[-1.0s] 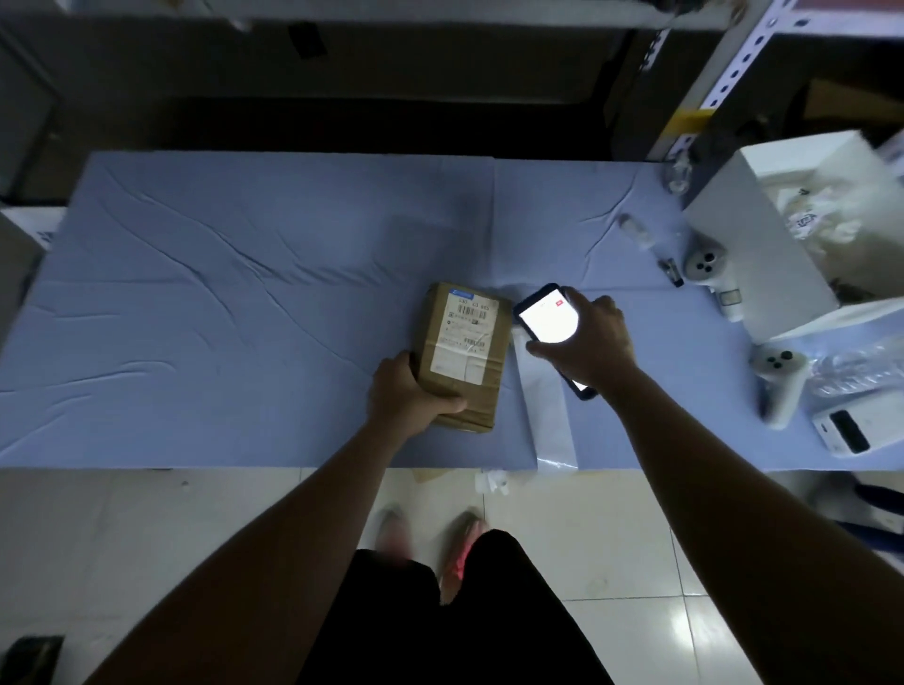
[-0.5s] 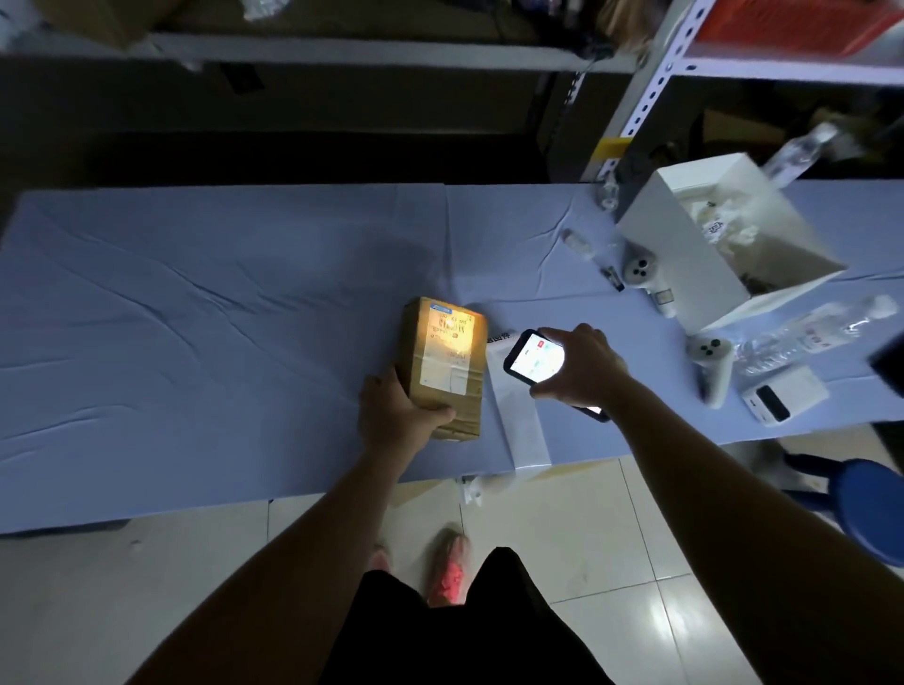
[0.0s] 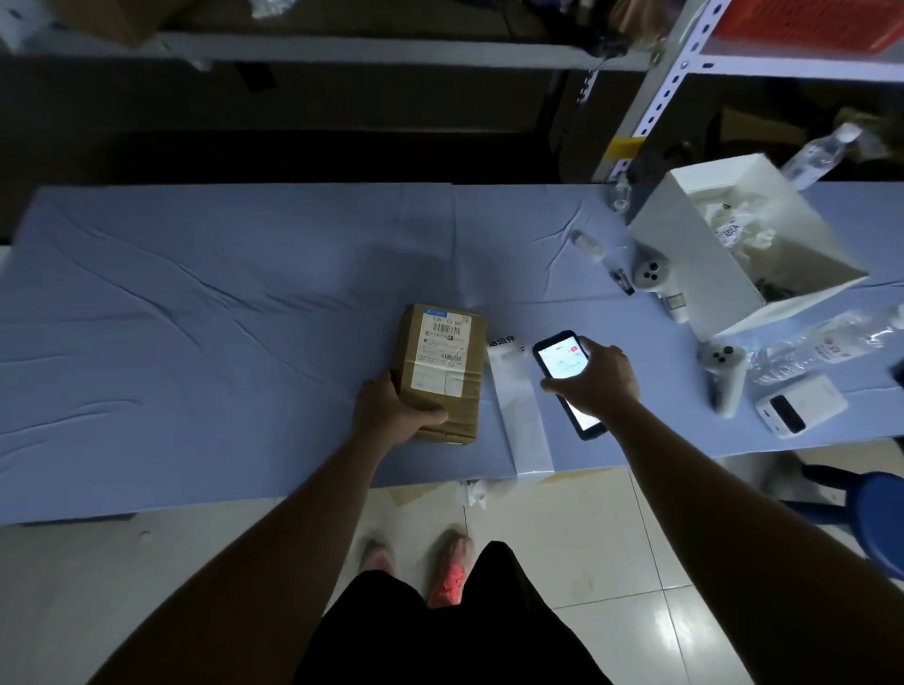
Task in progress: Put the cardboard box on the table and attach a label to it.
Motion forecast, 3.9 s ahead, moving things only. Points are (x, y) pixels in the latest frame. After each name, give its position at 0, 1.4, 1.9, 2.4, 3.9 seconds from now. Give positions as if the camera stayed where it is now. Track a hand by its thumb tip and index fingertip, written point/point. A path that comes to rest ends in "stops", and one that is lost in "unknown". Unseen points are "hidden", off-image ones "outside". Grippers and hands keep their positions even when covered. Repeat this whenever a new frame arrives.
black handheld phone scanner: (573, 383) (566, 400) stops
white label backing strip: (520, 407) (532, 403) (545, 404) (546, 407) (511, 401)
small white sticker with black characters: (501, 342) (517, 342) (527, 341) (530, 340) (433, 377)
left hand: (450, 417)/(410, 388) (513, 347)/(510, 354) (531, 341)/(518, 354) (529, 333)/(519, 345) (411, 354)/(413, 345)
right hand: (540, 384)/(570, 348) (519, 349)/(512, 348) (533, 343)/(522, 344) (533, 346)/(528, 356) (435, 378)/(445, 347)

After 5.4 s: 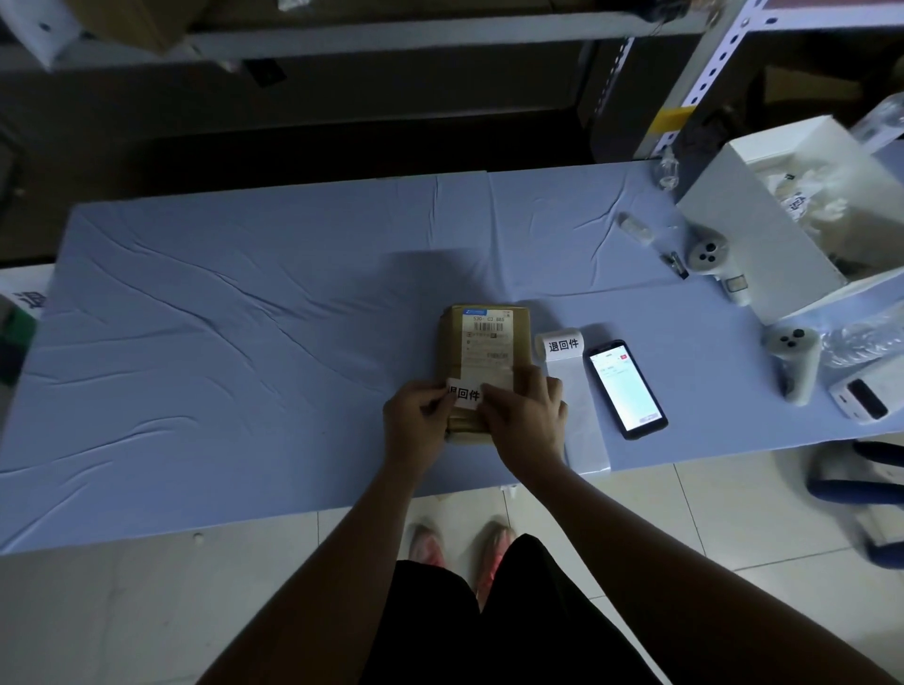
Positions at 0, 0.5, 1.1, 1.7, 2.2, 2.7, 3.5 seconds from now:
brown cardboard box: (484, 370) (486, 371) (433, 353) (74, 537) outside outside (22, 375)
small white sticker with black characters: (465, 394) (465, 393) (408, 382) (25, 613) outside outside outside
left hand: (452, 395)/(448, 388) (470, 406)/(447, 368) (412, 393)/(395, 356) (26, 627)/outside outside outside outside
right hand: (483, 403)/(483, 390) (478, 408)/(506, 355) (430, 393)/(460, 352) (59, 610)/(100, 518) outside outside outside/(27, 369)

